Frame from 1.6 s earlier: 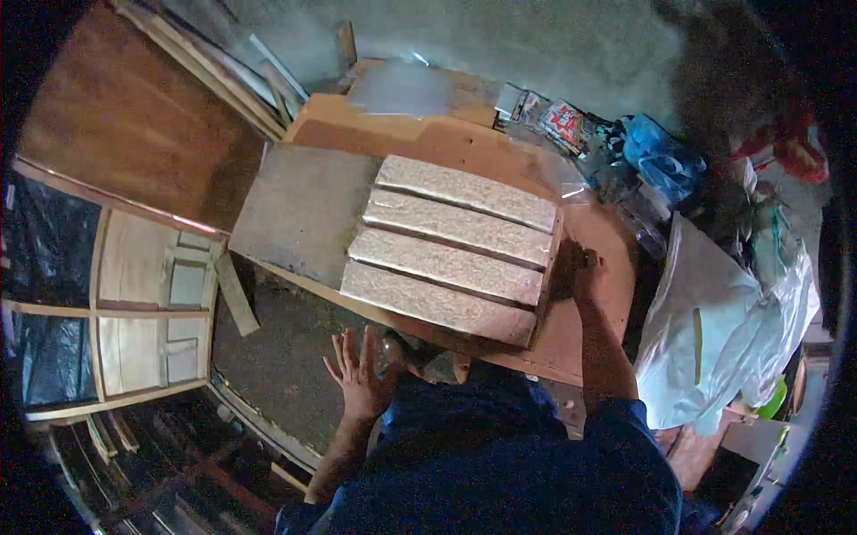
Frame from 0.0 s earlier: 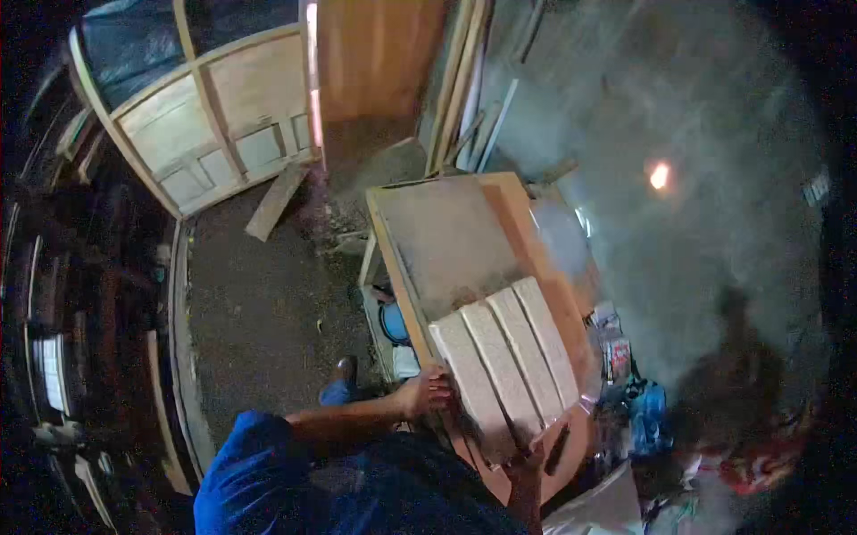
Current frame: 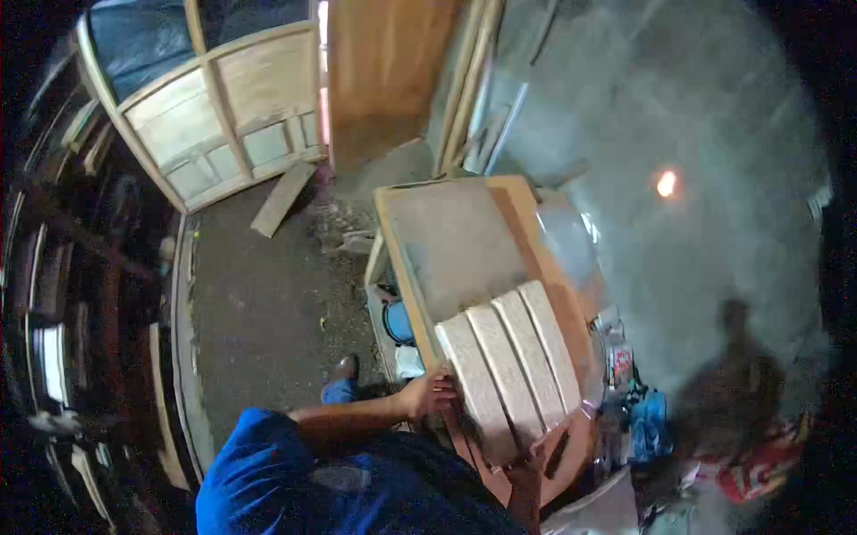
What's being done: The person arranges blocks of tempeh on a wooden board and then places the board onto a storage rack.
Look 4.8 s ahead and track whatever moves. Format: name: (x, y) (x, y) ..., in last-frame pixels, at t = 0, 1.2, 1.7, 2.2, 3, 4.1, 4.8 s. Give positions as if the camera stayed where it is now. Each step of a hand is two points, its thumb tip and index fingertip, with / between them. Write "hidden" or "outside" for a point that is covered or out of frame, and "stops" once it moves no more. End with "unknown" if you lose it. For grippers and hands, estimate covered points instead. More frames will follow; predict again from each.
wooden board with four separated tempeh blocks: (485, 310) (487, 309) (485, 311) (456, 302) (404, 282) (357, 272) (338, 275)
left hand: (437, 365)/(448, 374) (452, 325)/(480, 334) (455, 331)/(483, 339) (441, 340)/(468, 334) (428, 313)/(442, 294) (383, 317)/(390, 295) unknown
right hand: (537, 440)/(520, 430) (546, 448)/(528, 437) (572, 442)/(559, 431) (568, 366)/(554, 361) (530, 273)/(516, 271) (486, 261)/(479, 246) (494, 247)/(478, 244)

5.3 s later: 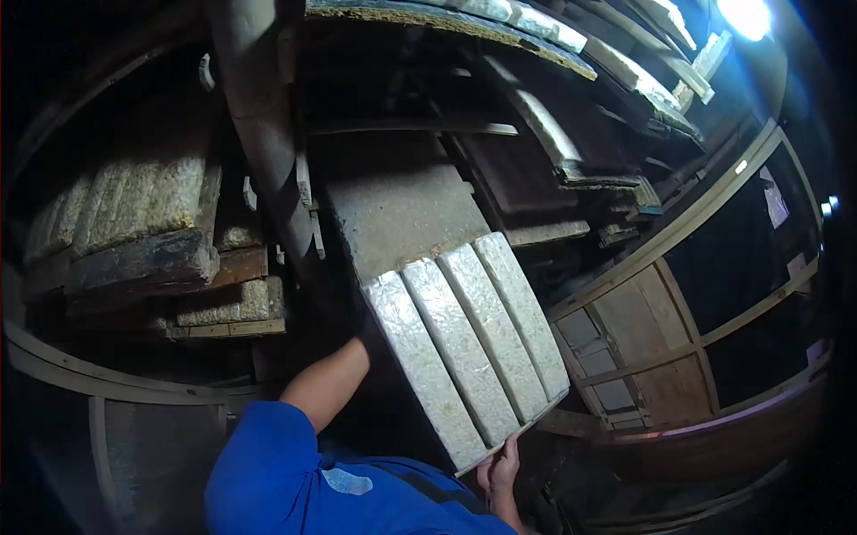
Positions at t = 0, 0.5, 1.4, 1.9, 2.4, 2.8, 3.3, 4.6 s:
wooden board with four separated tempeh blocks: (435, 274) (431, 278) (421, 283) (418, 277) (421, 283) (420, 281) (420, 266) (379, 199)
right hand: (516, 433)/(503, 418) (511, 437)/(494, 424) (567, 402)/(526, 403) (556, 375)/(530, 388) (568, 365)/(531, 388) (565, 367)/(534, 391) (556, 363)/(541, 369) (491, 265)/(474, 264)

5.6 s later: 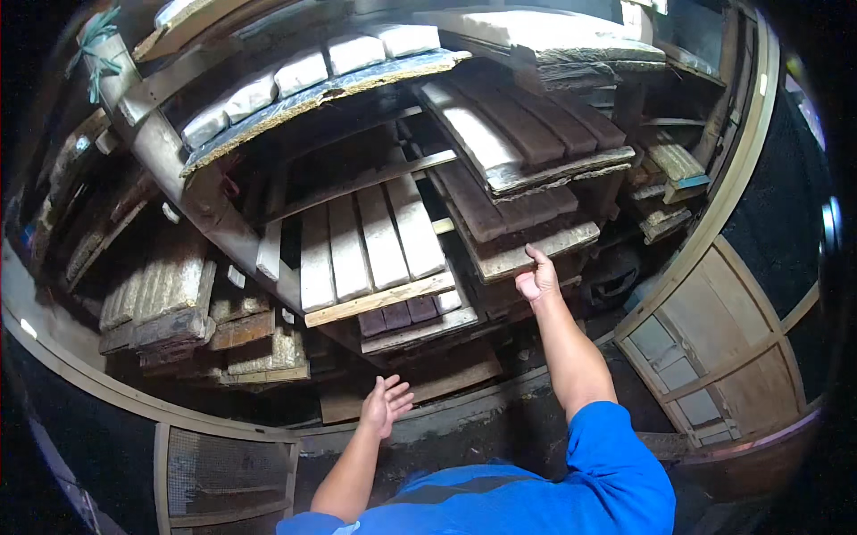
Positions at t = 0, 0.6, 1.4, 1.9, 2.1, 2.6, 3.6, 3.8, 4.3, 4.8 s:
wooden board with joined plastic-wrapped tempeh blocks: (502, 207) (506, 223) (510, 243) (518, 248) (523, 246) (536, 246) (571, 425) (577, 448) (573, 501) (587, 493)
left hand: (377, 374)/(396, 376) (423, 343)/(447, 345) (472, 291)/(496, 287) unknown
right hand: (525, 243)/(524, 242) (534, 287)/(532, 282) (563, 385)/(554, 363) (566, 412)/(558, 388) (568, 412)/(559, 390) (577, 412)/(571, 389) outside outside outside outside

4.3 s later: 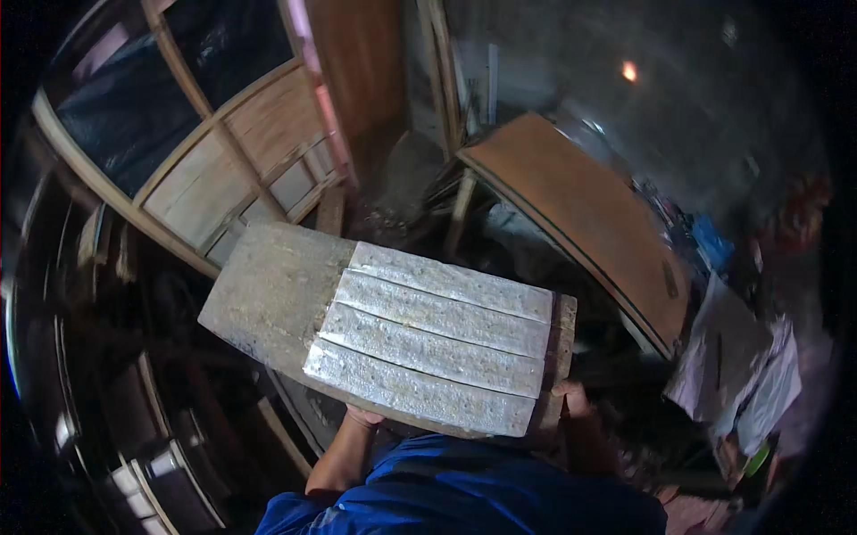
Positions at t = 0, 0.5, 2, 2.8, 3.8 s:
wooden board with joined plastic-wrapped tempeh blocks: (388, 332) (398, 303) (424, 321) (414, 326) (401, 325)
knife: (669, 280) (669, 280) (669, 280) (669, 280) (457, 375)
left hand: (350, 358)/(387, 342) (363, 332)/(398, 321) (374, 372)/(413, 369) (374, 389)/(402, 390) (394, 410)/(407, 397)
right hand: (558, 388)/(542, 373) (567, 412)/(559, 411) (569, 373)/(550, 373) (563, 350)/(578, 343) (456, 392)/(461, 379)

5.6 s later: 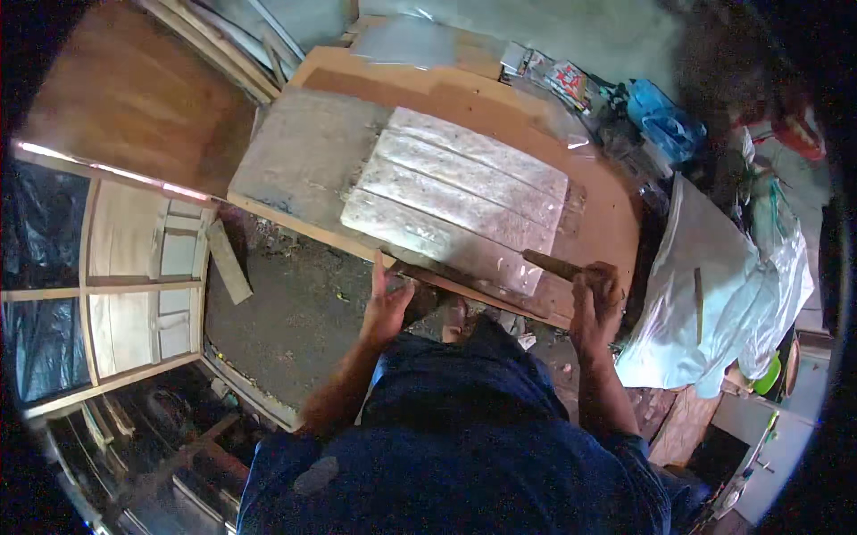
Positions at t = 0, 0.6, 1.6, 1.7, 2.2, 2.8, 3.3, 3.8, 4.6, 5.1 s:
knife: (560, 267) (590, 286) (473, 231) (463, 220) (388, 210) (449, 169) (507, 208) (561, 232) (602, 256) (517, 209)
left hand: (412, 289)/(376, 252) (411, 288)/(376, 253) (401, 289)/(364, 255) (401, 288)/(366, 254) (392, 287)/(355, 250) (388, 288)/(353, 254) (396, 286)/(362, 253) (403, 287)/(370, 253) (401, 281)/(361, 247) (396, 285)/(361, 252)
right hand: (567, 280)/(574, 265) (599, 300)/(607, 291) (484, 237)/(492, 222) (469, 232)/(477, 216) (395, 214)/(402, 195) (450, 173)/(458, 164) (532, 213)/(535, 208) (572, 242)/(577, 239) (607, 263)/(612, 259) (532, 222)/(540, 212)

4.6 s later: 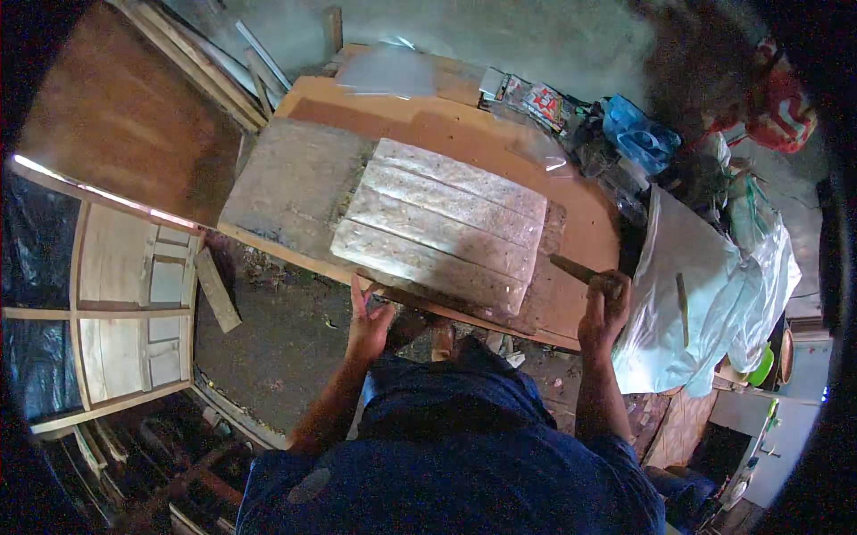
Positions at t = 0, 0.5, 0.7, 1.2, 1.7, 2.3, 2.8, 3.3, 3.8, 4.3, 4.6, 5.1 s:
knife: (583, 273) (498, 234) (463, 219) (395, 203) (413, 158) (483, 179) (507, 211) (548, 227) (558, 243) (581, 238) (520, 207) (436, 172)
left hand: (391, 305)/(351, 274) (387, 309)/(351, 278) (384, 313)/(347, 281) (370, 316)/(332, 287) (365, 315)/(326, 286) (371, 315)/(333, 285) (383, 313)/(345, 281) (385, 310)/(346, 279) (384, 308)/(346, 276) (382, 309)/(345, 279) (380, 311)/(340, 280) (365, 317)/(330, 292)
right hand: (587, 279)/(592, 275) (514, 246)/(521, 236) (479, 227)/(484, 214) (401, 210)/(406, 197) (420, 164)/(428, 161) (488, 189)/(490, 188) (531, 215)/(537, 206) (562, 233)/(563, 230) (582, 247)/(585, 245) (587, 247)/(590, 244) (533, 216)/(536, 208) (438, 175)/(441, 169)

